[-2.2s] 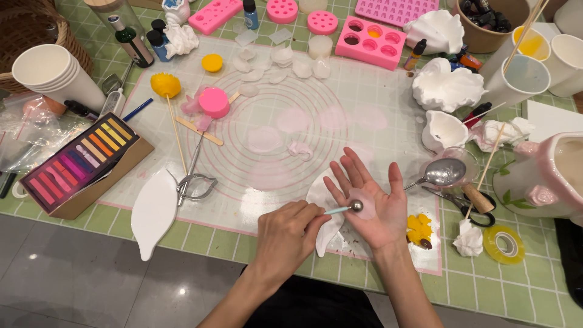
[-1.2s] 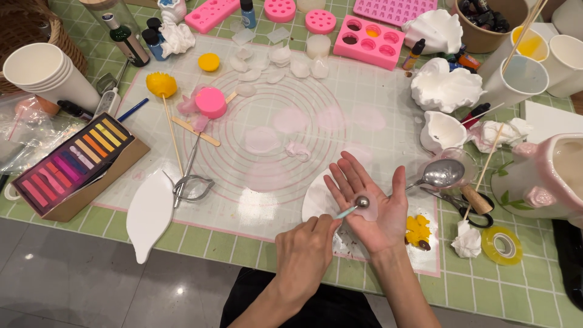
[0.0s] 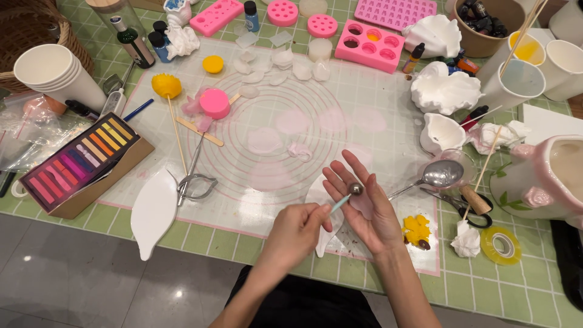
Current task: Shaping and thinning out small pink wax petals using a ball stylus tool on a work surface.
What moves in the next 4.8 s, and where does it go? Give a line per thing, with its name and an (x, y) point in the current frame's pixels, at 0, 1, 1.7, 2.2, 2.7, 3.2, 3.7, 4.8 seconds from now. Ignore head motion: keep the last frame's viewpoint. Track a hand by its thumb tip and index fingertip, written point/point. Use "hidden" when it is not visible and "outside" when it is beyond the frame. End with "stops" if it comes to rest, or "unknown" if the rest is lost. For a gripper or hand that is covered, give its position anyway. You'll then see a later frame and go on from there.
ball stylus with teal handle: (340, 203) (340, 212) (337, 207) (325, 204) (283, 184) (293, 193) (273, 179) (269, 179)
pink wax petal: (362, 202) (365, 205) (361, 203) (356, 201) (352, 204) (345, 215) stops
left hand: (326, 207)/(323, 224) (328, 222)/(318, 225) (327, 216)/(315, 226) (315, 204)/(313, 232) (313, 208)/(283, 218) (329, 208)/(298, 211) (314, 196)/(284, 202) (315, 196)/(281, 203)
right hand: (375, 175)/(345, 155) (404, 165)/(350, 152) (396, 169)/(347, 155) (371, 179)/(342, 157) (354, 188)/(327, 177) (344, 204)/(332, 178) (347, 205)/(336, 177) (342, 211)/(333, 182)

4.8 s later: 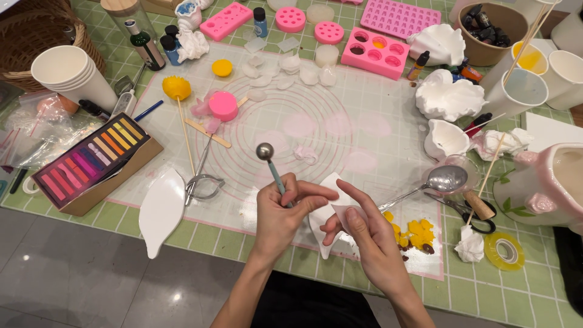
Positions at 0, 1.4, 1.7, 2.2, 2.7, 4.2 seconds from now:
ball stylus with teal handle: (277, 179) (306, 186) (300, 180) (302, 177) (343, 225) (352, 229)
pink wax petal: (347, 216) (347, 210) (346, 220) (342, 224) (370, 201) (375, 228)
left hand: (321, 197)/(288, 203) (331, 204)/(314, 208) (327, 201)/(294, 202) (329, 198)/(295, 199) (338, 235)/(325, 237) (333, 247)/(343, 227)
right hand: (348, 212)/(340, 184) (343, 215)/(335, 195) (344, 223)/(326, 216) (361, 196)/(324, 206) (386, 185)/(362, 169) (400, 196)/(365, 172)

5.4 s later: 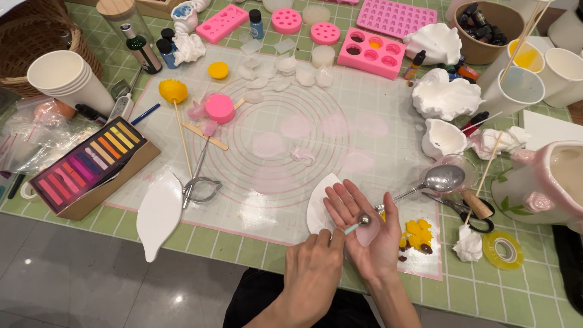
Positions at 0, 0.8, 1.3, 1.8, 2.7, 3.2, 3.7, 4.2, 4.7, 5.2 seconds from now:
ball stylus with teal handle: (349, 230) (348, 238) (349, 235) (352, 237) (347, 243) (348, 233) (359, 246) (356, 242) (330, 218) (314, 206)
pink wax petal: (368, 230) (374, 228) (379, 227) (378, 228) (375, 231) (365, 237) (375, 238) (371, 236) (350, 215) (317, 199)
left hand: (332, 258)/(336, 230) (341, 248)/(338, 243) (339, 244)/(335, 233) (345, 244)/(339, 234) (339, 248)/(336, 247) (338, 238)/(335, 242) (349, 252)/(350, 241) (348, 250)/(344, 247) (320, 222)/(318, 233) (317, 215)/(313, 237)
right hand: (391, 193)/(345, 183) (404, 193)/(352, 183) (414, 191)/(354, 178) (405, 190)/(361, 178) (404, 189)/(350, 178) (378, 200)/(343, 194) (398, 199)/(344, 192) (414, 197)/(332, 188) (350, 223)/(339, 196) (359, 209)/(345, 195)

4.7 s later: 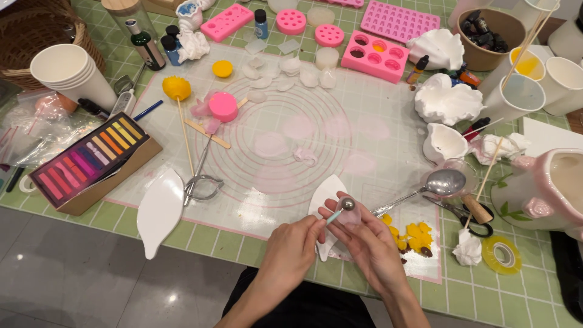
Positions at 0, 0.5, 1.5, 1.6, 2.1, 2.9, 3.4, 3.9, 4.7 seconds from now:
ball stylus with teal handle: (332, 218) (315, 206) (309, 196) (304, 193) (276, 178) (293, 154) (296, 145) (304, 141) (339, 47)
pink wax petal: (351, 215) (319, 198) (320, 206) (316, 203) (324, 190) (337, 195) (341, 198) (344, 207) (345, 122)
left hand: (322, 222)/(319, 233) (319, 215)/(314, 236) (317, 223)/(313, 190) (320, 221)/(311, 189) (317, 196)/(299, 182) (331, 175)/(300, 173) (332, 176)/(301, 168) (332, 180)/(303, 164) (345, 95)/(327, 78)
right hand: (351, 223)/(340, 196) (360, 210)/(346, 196) (328, 209)/(319, 195) (322, 206)/(317, 191) (353, 179)/(340, 175) (345, 202)/(331, 200) (351, 204)/(336, 205) (357, 214)/(341, 217) (371, 179)/(362, 165)

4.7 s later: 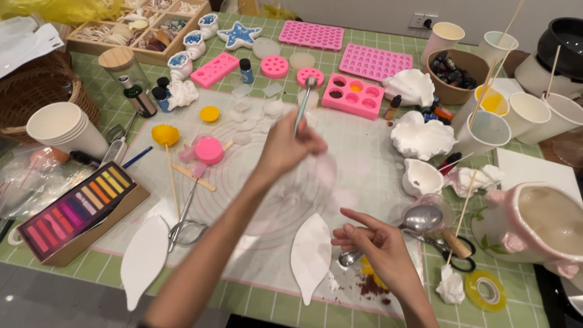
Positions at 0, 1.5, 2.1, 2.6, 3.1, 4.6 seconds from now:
ball stylus with teal handle: (301, 114) (226, 245) (206, 242) (212, 261) stops
pink wax petal: (324, 169) (340, 137) stops
left hand: (320, 145)/(301, 131) (233, 252)/(226, 254) (218, 251)/(212, 239) (273, 198)/(279, 187) (334, 204)/(350, 192) (334, 200)/(349, 182)
right hand: (349, 227)/(342, 211) (378, 220)/(376, 218) (387, 238)/(384, 227) (409, 213)/(403, 201) (437, 212)/(425, 202) (420, 220)/(408, 211)

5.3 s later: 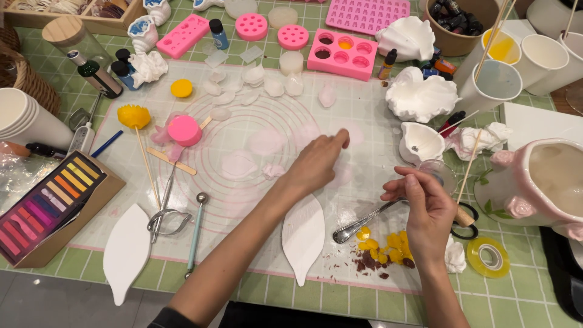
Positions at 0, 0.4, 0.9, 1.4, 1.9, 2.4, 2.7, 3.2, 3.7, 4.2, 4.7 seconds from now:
thin pink wax piece: (350, 137) (350, 137) (337, 170) (441, 152) (480, 155) (449, 166) (437, 174) hidden hidden hidden hidden
pink wax petal: (307, 136) (307, 136) (307, 136) (307, 136) (307, 136) (307, 136) (311, 141) (341, 175) (310, 236) (308, 253) (310, 258)
left hand: (325, 168)/(343, 146) (331, 160)/(345, 142) (336, 163)/(349, 146) (326, 170)/(328, 148) (324, 172)/(328, 149) (323, 173)/(329, 147) (324, 169)/(331, 146) (331, 174)/(324, 148) (297, 244)/(292, 219) (281, 252)/(277, 234) (300, 246)/(298, 226)
right hand: (411, 179)/(398, 171) (411, 176)/(399, 169) (361, 180)/(356, 154) (455, 144)/(445, 128) (485, 159)/(477, 149) (465, 172)/(456, 155) (459, 167)/(460, 158) (370, 182)/(342, 181) (328, 219)/(322, 219) (313, 241)/(309, 238) (312, 239)/(314, 234)

